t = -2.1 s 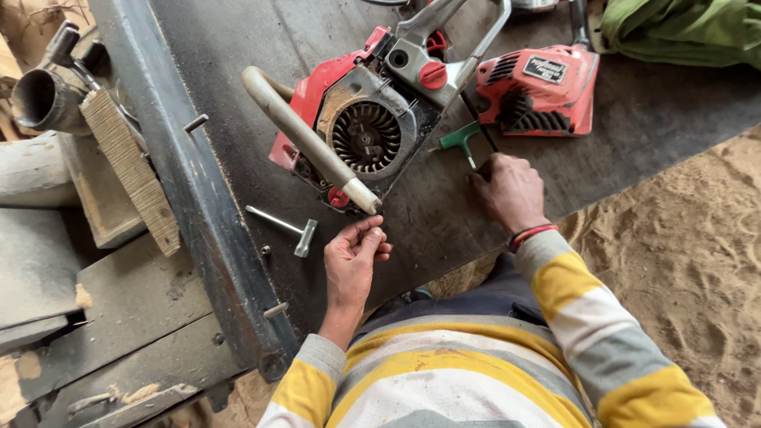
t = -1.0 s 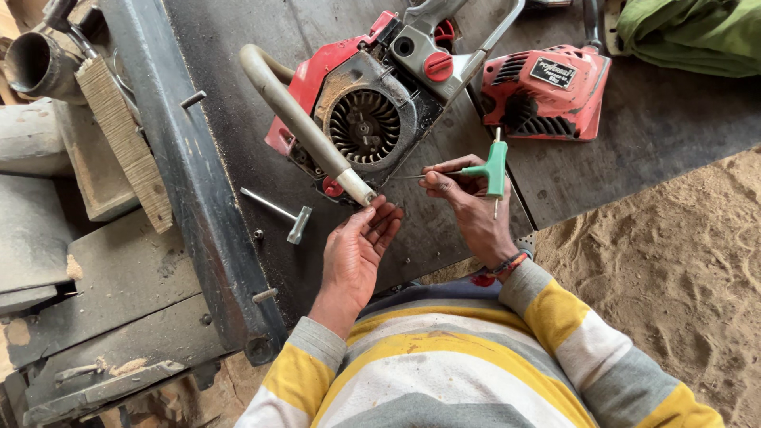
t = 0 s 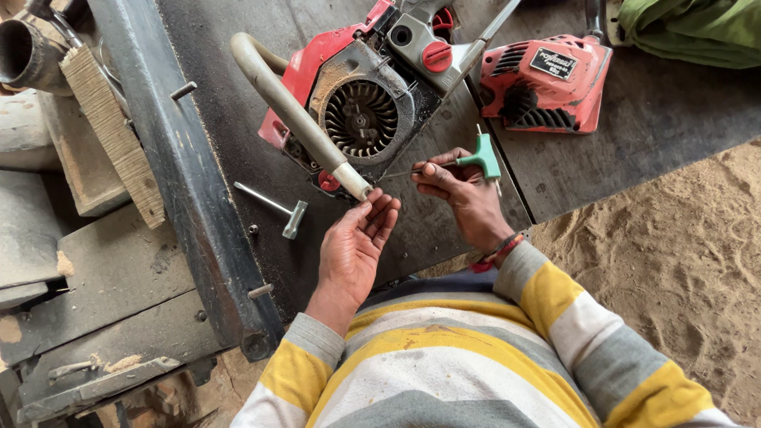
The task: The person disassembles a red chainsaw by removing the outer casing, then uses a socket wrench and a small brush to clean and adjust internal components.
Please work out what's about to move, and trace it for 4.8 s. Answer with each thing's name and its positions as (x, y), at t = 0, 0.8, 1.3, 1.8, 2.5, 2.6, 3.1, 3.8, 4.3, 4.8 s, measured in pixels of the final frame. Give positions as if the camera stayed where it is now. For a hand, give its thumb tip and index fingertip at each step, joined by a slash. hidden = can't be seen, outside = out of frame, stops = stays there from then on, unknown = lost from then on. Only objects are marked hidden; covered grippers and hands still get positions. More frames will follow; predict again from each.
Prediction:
green T-handle hex key: (480, 158) (495, 159) (490, 166) (490, 182) (489, 190) (489, 190) (480, 198) (480, 164) (477, 147) (469, 139)
right hand: (427, 160)/(430, 158) (442, 170)/(445, 167) (428, 169)/(430, 162) (426, 181)/(431, 170) (427, 184)/(430, 173) (428, 183)/(431, 173) (423, 194)/(428, 186) (426, 169)/(429, 167) (426, 162)/(426, 160) (427, 156)/(422, 155)

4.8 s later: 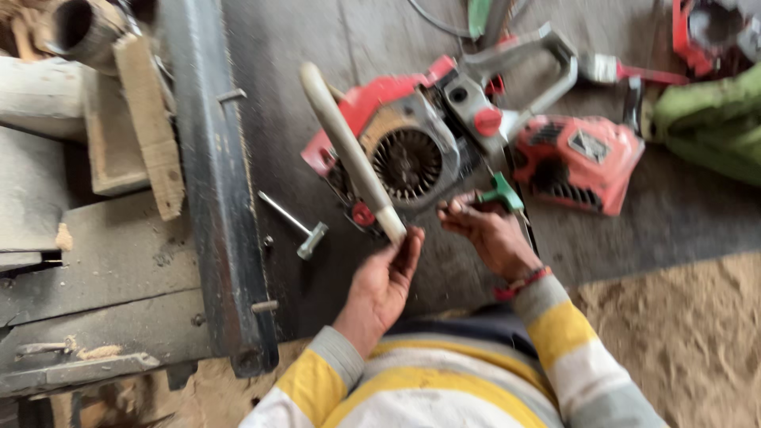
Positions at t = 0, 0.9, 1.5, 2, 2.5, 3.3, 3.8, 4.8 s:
green T-handle hex key: (501, 193) (489, 185) (490, 197) (503, 203) (489, 195) (509, 207) (505, 198) (505, 198)
small metal screw: hidden hidden hidden hidden (415, 232) (370, 265) (361, 267) (348, 258)
left hand: (396, 239)/(410, 233) (409, 236)/(420, 230) (402, 239)/(413, 235) (399, 242)/(408, 237) (401, 245)/(409, 239) (374, 266)/(374, 262) (374, 269)/(365, 258) (413, 266)/(408, 267)
right hand: (456, 200)/(452, 198) (441, 202)/(433, 208) (431, 209)/(425, 215) (428, 210)/(425, 216) (434, 217)/(432, 220) (461, 246)/(467, 260) (427, 254)/(425, 246) (447, 237)/(466, 238)

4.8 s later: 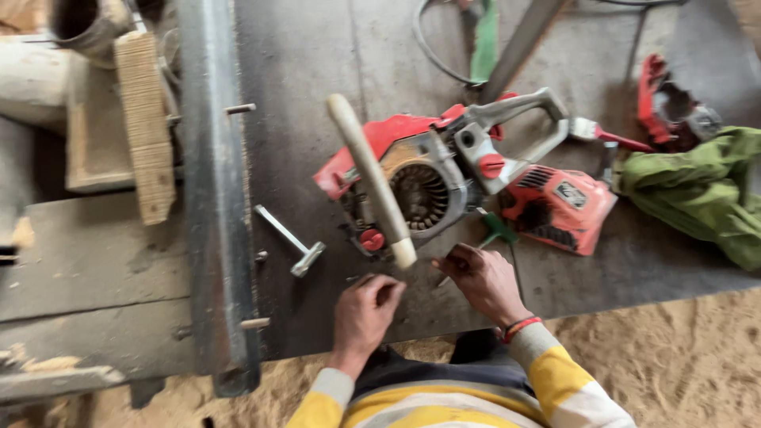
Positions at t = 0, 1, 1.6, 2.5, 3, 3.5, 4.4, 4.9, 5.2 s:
red recoil starter cover: (559, 208) (559, 208) (539, 201) (627, 214) (515, 247) (536, 237) (583, 204) (574, 196) (576, 192)
red-handled paintbrush: (604, 136) (589, 126) (630, 127) (669, 160) (697, 184) (720, 205) (660, 199) (715, 175) (732, 163)
left hand: (401, 287)/(395, 287) (553, 265)/(544, 257) (557, 192)/(566, 162) (665, 286)/(596, 163) (452, 201)/(503, 199) (484, 179)/(529, 182) (517, 154)/(556, 155) (506, 136)/(551, 143) (509, 125)/(561, 137)
right hand: (435, 261)/(451, 264) (579, 131)/(577, 124) (642, 126)/(650, 115) (641, 159)/(635, 162) (716, 186)/(712, 185) (707, 185)/(698, 168) (620, 194)/(598, 186) (671, 165)/(653, 160) (690, 152)/(669, 142)

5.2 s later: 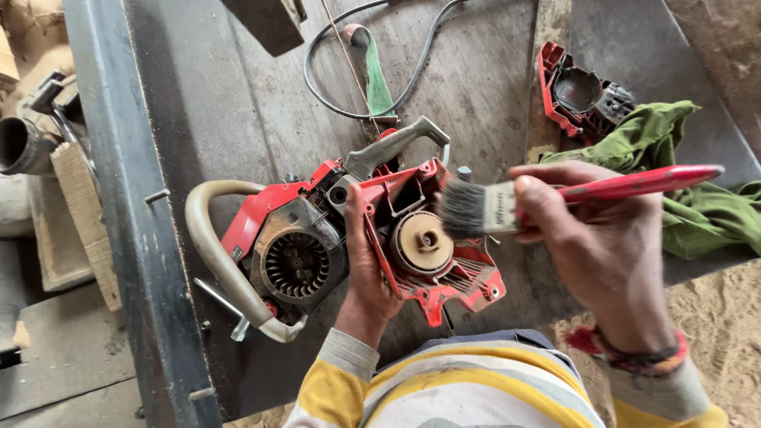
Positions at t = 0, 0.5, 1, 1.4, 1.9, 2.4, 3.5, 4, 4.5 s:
red recoil starter cover: (426, 244) (429, 255) (423, 245) (419, 252) (409, 242) (412, 242) (390, 237) stops
red-handled paintbrush: (565, 196) (465, 214) (526, 206) (469, 207) (495, 225) (491, 189) (472, 242) (520, 194) (473, 209)
left hand: (347, 186)/(421, 175) (355, 201)/(414, 190) (350, 197)/(401, 182) (339, 194)/(393, 182) (343, 191)/(392, 170) (347, 197)/(391, 172) (350, 201)/(377, 157) (314, 201)/(344, 178) (326, 202)/(366, 165)
right hand: (527, 184)/(517, 169) (431, 218)/(421, 208) (482, 196)/(476, 167) (448, 202)/(439, 181) (469, 212)/(465, 201) (463, 197)/(456, 180) (458, 231)/(455, 235) (480, 202)/(470, 198) (439, 209)/(435, 213)

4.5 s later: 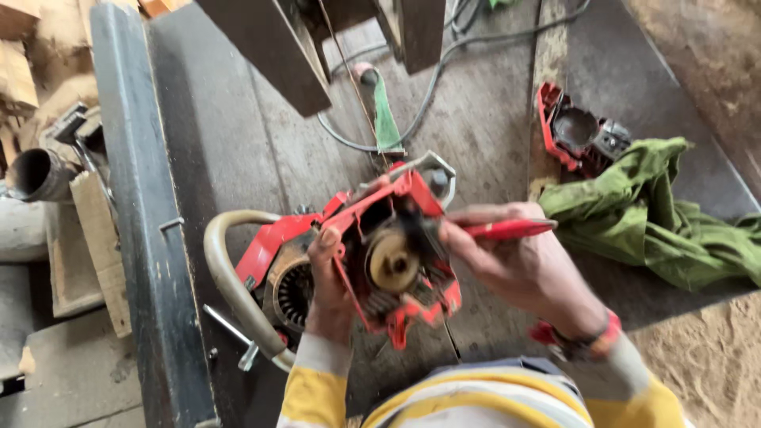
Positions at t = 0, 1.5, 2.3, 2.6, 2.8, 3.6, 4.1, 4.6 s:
red recoil starter cover: (392, 257) (451, 236) (506, 260) (488, 276) (468, 268) (409, 278) (404, 260) (350, 261)
red-handled paintbrush: (473, 232) (434, 254) (573, 219) (552, 215) (563, 213) (492, 180) (495, 207) (454, 211)
left hand: (335, 224)/(373, 190) (373, 189)/(395, 144) (471, 271)/(439, 246) (442, 282)/(434, 264) (421, 281)/(413, 260) (314, 234)/(375, 210) (328, 233)/(380, 214) (260, 258)/(327, 217)
right hand: (441, 232)/(437, 235) (413, 267)/(403, 254) (561, 195)/(557, 198) (547, 200)/(539, 198) (566, 184)/(535, 189) (494, 133)/(472, 159) (464, 216)/(460, 192) (433, 206)/(431, 180)

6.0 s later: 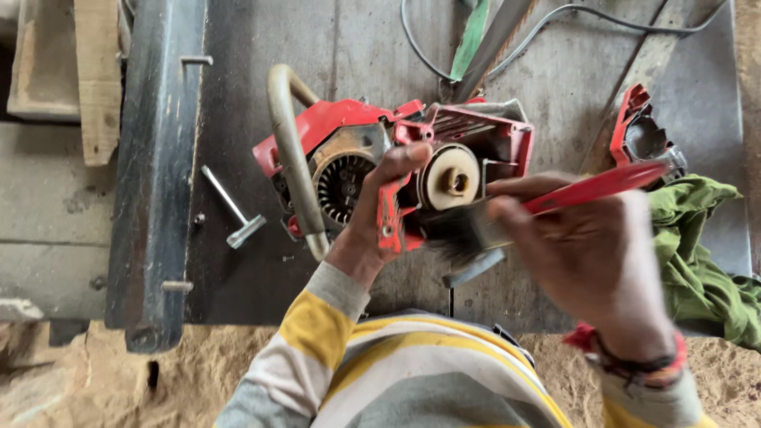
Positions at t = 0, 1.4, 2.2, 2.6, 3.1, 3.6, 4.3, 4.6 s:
red recoil starter cover: (453, 176) (465, 187) (562, 217) hidden hidden hidden (608, 219) (578, 203)
red-handled paintbrush: (535, 208) (561, 212) (563, 287) hidden hidden hidden hidden (589, 251)
left hand: (411, 148)/(440, 147) (403, 128)/(448, 128) (586, 299)/(562, 111) (689, 384)/(695, 197) (676, 317)/(659, 255) (664, 278)/(622, 265) (677, 199)/(620, 124) (564, 186)/(548, 136)
right hand: (505, 202)/(503, 183) (533, 181)/(525, 197) (568, 237)/(556, 235) (577, 239)/(562, 253) (490, 255)/(486, 273) (462, 246)/(466, 269) (497, 233)/(513, 259) (561, 235)/(576, 266)

